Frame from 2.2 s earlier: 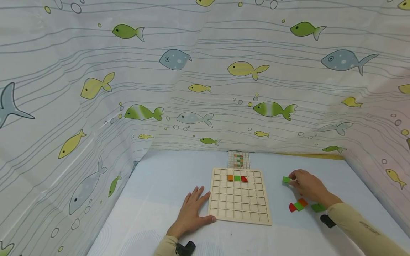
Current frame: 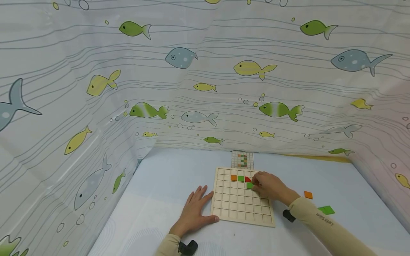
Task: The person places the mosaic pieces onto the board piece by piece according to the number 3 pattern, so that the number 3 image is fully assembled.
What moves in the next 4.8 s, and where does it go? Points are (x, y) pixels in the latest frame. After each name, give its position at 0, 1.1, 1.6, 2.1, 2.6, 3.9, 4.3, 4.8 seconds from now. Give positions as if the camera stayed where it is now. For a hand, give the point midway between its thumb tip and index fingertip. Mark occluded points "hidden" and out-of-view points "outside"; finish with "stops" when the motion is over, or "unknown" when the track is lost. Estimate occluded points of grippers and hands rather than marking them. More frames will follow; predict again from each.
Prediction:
right hand: (250, 188) (248, 188) (247, 188) (247, 187) (248, 186) (296, 189) (308, 196) (311, 199)

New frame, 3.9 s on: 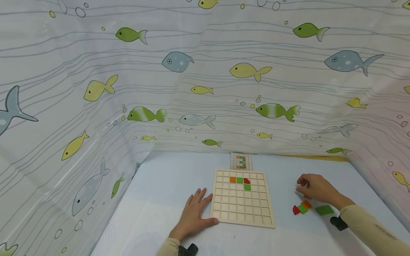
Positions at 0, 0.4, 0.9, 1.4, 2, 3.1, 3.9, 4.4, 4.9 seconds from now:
orange square tile: (307, 194) (307, 194) (307, 194) (307, 194) (307, 195) (298, 191) (272, 187) (263, 187) (253, 191)
right hand: (294, 190) (306, 195) (310, 199) (310, 200) (305, 198) (296, 194) (270, 189) (261, 189) (251, 193)

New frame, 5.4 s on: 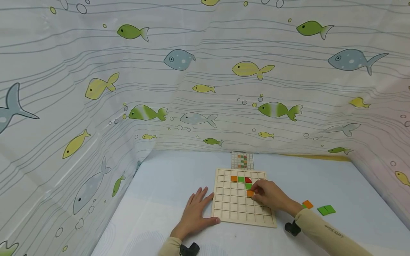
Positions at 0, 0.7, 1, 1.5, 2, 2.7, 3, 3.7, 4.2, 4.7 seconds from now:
right hand: (249, 196) (248, 196) (248, 196) (248, 196) (248, 195) (248, 195) (249, 194) (281, 193) (301, 203) (302, 210)

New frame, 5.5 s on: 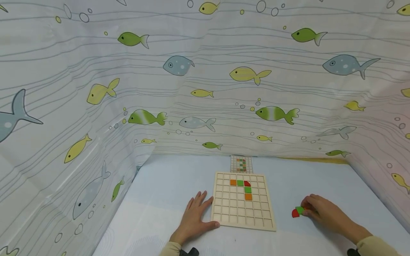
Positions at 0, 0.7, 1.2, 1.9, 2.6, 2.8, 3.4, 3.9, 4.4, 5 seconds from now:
green square tile: (300, 210) (297, 205) (285, 201) (263, 197) (250, 192) (249, 192) (242, 193) (240, 195) stops
right hand: (299, 213) (297, 208) (285, 203) (263, 199) (250, 194) (248, 193) (241, 196) (239, 197) stops

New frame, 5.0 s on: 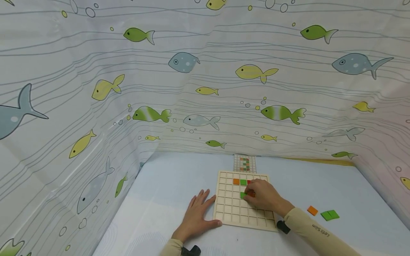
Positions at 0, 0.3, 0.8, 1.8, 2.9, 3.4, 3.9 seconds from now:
right hand: (242, 198) (241, 198) (244, 196) (300, 199) (313, 214) (321, 216) (324, 217)

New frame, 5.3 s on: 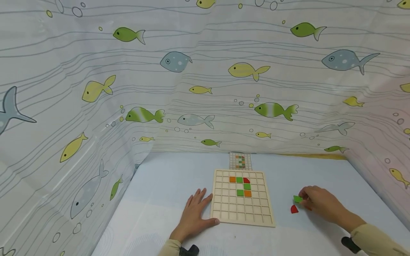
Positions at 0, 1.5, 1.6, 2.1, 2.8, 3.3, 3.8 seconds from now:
green square tile: (298, 199) (252, 197) (250, 199) stops
right hand: (298, 203) (250, 201) (248, 202) stops

